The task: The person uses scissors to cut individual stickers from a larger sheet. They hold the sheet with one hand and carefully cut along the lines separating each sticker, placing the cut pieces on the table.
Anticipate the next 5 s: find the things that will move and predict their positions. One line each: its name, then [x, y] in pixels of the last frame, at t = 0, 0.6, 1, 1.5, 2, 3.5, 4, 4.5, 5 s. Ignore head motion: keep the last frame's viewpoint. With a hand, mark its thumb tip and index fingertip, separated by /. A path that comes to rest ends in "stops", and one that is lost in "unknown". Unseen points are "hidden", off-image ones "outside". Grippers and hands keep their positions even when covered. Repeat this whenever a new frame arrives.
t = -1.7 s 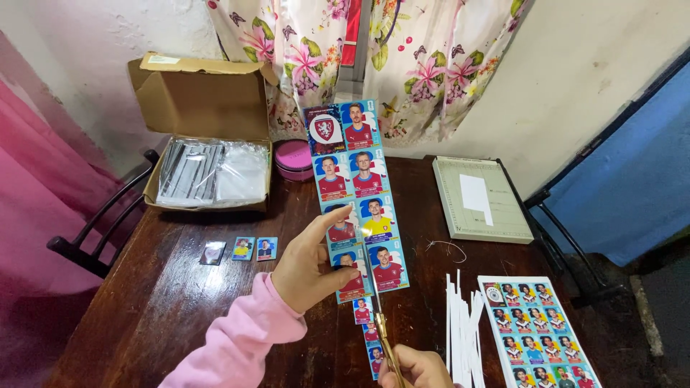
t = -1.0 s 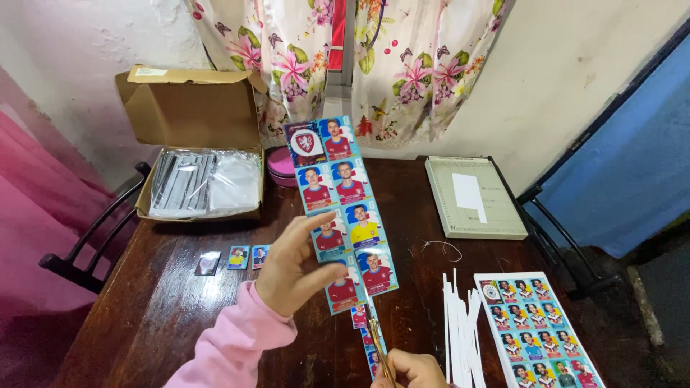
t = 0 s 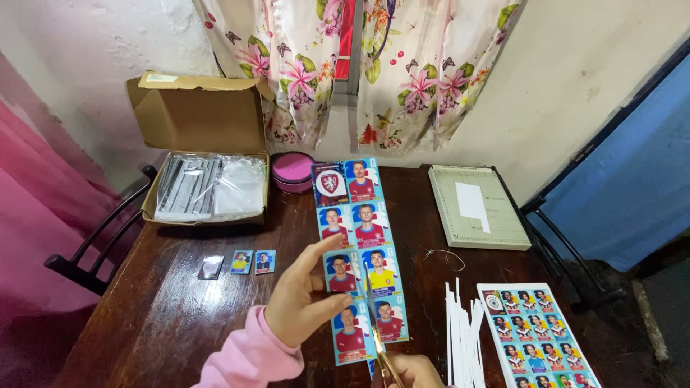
football sticker sheet with red crest: [359, 253] [367, 256] [368, 256] [370, 254] [352, 267] [375, 298] [376, 300] [381, 309] [387, 315]
left hand: [347, 302]/[343, 238] [355, 310]/[351, 243] [356, 311]/[350, 244] [358, 310]/[351, 244] [332, 281]/[332, 238] [353, 318]/[354, 266] [355, 319]/[354, 267] [359, 305]/[362, 267] [368, 312]/[371, 277]
right hand: [389, 382]/[384, 387] [385, 381]/[378, 374] [379, 381]/[381, 379] [375, 379]/[386, 385] unknown

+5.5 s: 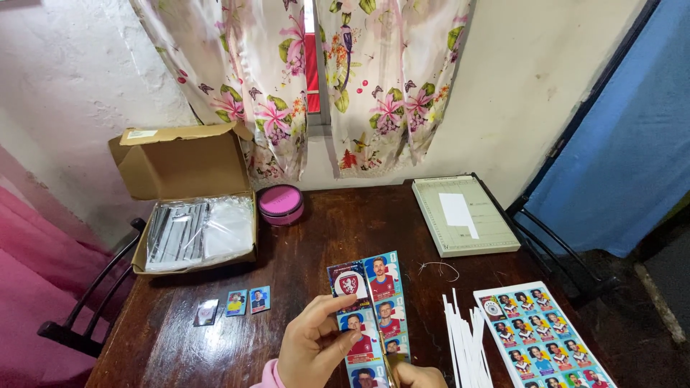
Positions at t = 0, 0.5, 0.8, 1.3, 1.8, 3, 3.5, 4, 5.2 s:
gold-handled scissors: [383, 347] [381, 348] [382, 342] [378, 335] [393, 306] [353, 334] [317, 367] [311, 355] [314, 356]
football sticker sheet with red crest: [374, 334] [357, 334] [360, 334] [362, 340] [306, 362] [268, 378] [265, 357] [266, 348] [270, 348]
left hand: [356, 336]/[354, 301] [354, 334]/[352, 298] [356, 334]/[356, 301] [358, 361]/[335, 321] [286, 387]/[294, 357] [292, 368]/[296, 363] [284, 345]/[287, 342] [285, 336]/[288, 336] [287, 337]/[289, 337]
right hand: [376, 385]/[376, 371] [384, 382]/[399, 386] [375, 381]/[383, 375] [365, 339]/[367, 345] [387, 331]/[388, 337] [350, 352]/[356, 363] outside [319, 376]/outside [321, 376]/outside

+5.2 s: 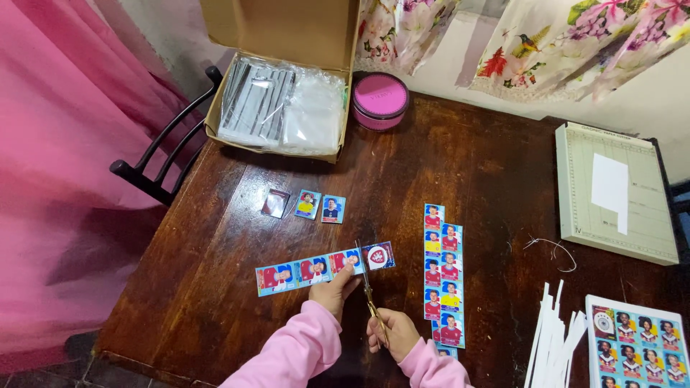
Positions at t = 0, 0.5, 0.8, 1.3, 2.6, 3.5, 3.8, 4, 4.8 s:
gold-handled scissors: [368, 292] [367, 291] [367, 291] [380, 280] [346, 311] stops
football sticker sheet with red crest: [326, 269] [324, 268] [324, 268] [310, 277] [315, 285] stops
left hand: [347, 267]/[348, 265] [347, 266]/[349, 265] [347, 267]/[349, 265] [349, 271]/[349, 272] [318, 285]/[324, 285] stops
right hand: [371, 316]/[370, 332] [368, 318]/[370, 332] [367, 318]/[369, 331] [371, 309]/[370, 314] [354, 336]/[354, 351] [354, 335]/[355, 350] [354, 336]/[355, 351] stops

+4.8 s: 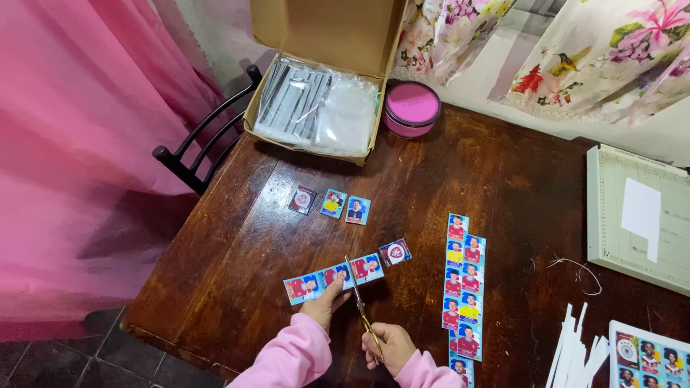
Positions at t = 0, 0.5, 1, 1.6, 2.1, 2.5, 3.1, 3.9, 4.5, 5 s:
gold-handled scissors: [360, 305] [359, 306] [355, 304] [394, 270] [364, 312] [363, 308] stops
football sticker sheet with red crest: [334, 279] [332, 280] [307, 287] [346, 283] [345, 271] [350, 274] [353, 274] [352, 274] [351, 274] [332, 281]
left hand: [337, 280]/[343, 281] [336, 281]/[341, 281] [326, 282]/[330, 284] [335, 288]/[338, 287] [333, 274]/[335, 273] [338, 276]/[340, 275] [341, 277]/[342, 277] [340, 278]/[341, 277] [339, 277]/[341, 276] [338, 282]/[325, 278]
right hand: [364, 333]/[366, 347] [361, 335]/[364, 347] [354, 330]/[357, 341] [386, 297]/[388, 306] [369, 342]/[370, 352] [370, 333]/[368, 349] [370, 332]/[368, 348] [370, 333]/[369, 349] [366, 336]/[369, 351] [362, 333]/[365, 344]

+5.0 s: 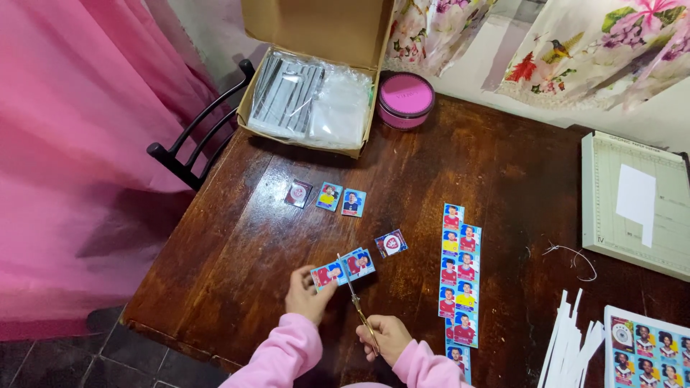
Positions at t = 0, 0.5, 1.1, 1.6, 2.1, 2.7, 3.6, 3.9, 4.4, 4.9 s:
gold-handled scissors: [356, 302] [355, 297] [449, 330] [515, 337] [484, 311] [481, 327] [422, 287] [440, 291] [471, 265] [471, 287]
football sticker sheet with red crest: [328, 277] [331, 273] [362, 258] [361, 268] stops
strip of four player stickers: [467, 283] [467, 283] [467, 283] [467, 283] [465, 283] [481, 304] [335, 288] [350, 305] [368, 347] [352, 278]
left hand: [334, 277]/[321, 273] [328, 290]/[321, 260] [358, 272]/[351, 242] [439, 320]/[441, 309] [448, 353]/[454, 336] [439, 302]/[437, 292] [369, 316]/[368, 314] [355, 331]/[354, 319] outside/[331, 373] [397, 316]/[399, 308]
right hand: [359, 327]/[363, 338] [357, 322]/[363, 333] [446, 365]/[445, 374] [510, 351]/[498, 359] [475, 323]/[468, 330] [457, 353]/[462, 359] [414, 329]/[416, 330] [419, 328]/[424, 317] [443, 306]/[446, 301] [429, 317]/[434, 316]

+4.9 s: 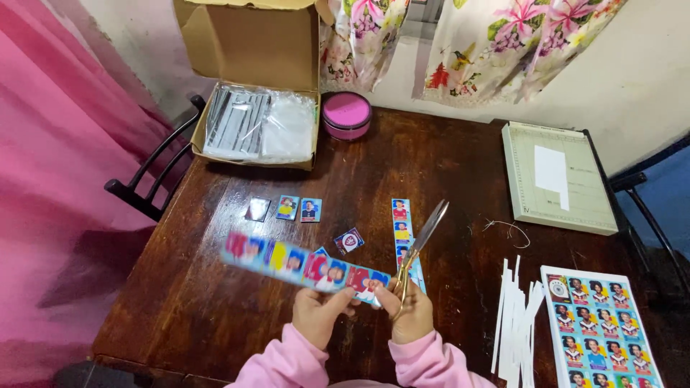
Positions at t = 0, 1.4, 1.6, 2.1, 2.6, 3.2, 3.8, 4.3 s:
gold-handled scissors: [411, 257] [371, 319] [371, 320] [374, 320] [383, 261] [422, 308] [430, 316] [430, 316]
strip of four player stickers: [307, 268] [316, 296] [316, 296] [312, 293] [343, 250] [390, 170] [407, 173] [405, 173]
left hand: [350, 294]/[352, 287] [350, 292]/[350, 287] [350, 292]/[351, 287] [347, 289]/[348, 285] [353, 292]/[352, 264] [392, 264]/[388, 206] [412, 274]/[403, 209] [409, 274]/[398, 212]
right hand: [379, 289]/[384, 289] [381, 360]/[373, 363] [381, 358]/[373, 363] [384, 359]/[376, 363] [377, 314]/[381, 307] [436, 365]/[418, 359] [455, 383]/[422, 370] [456, 384]/[424, 372]

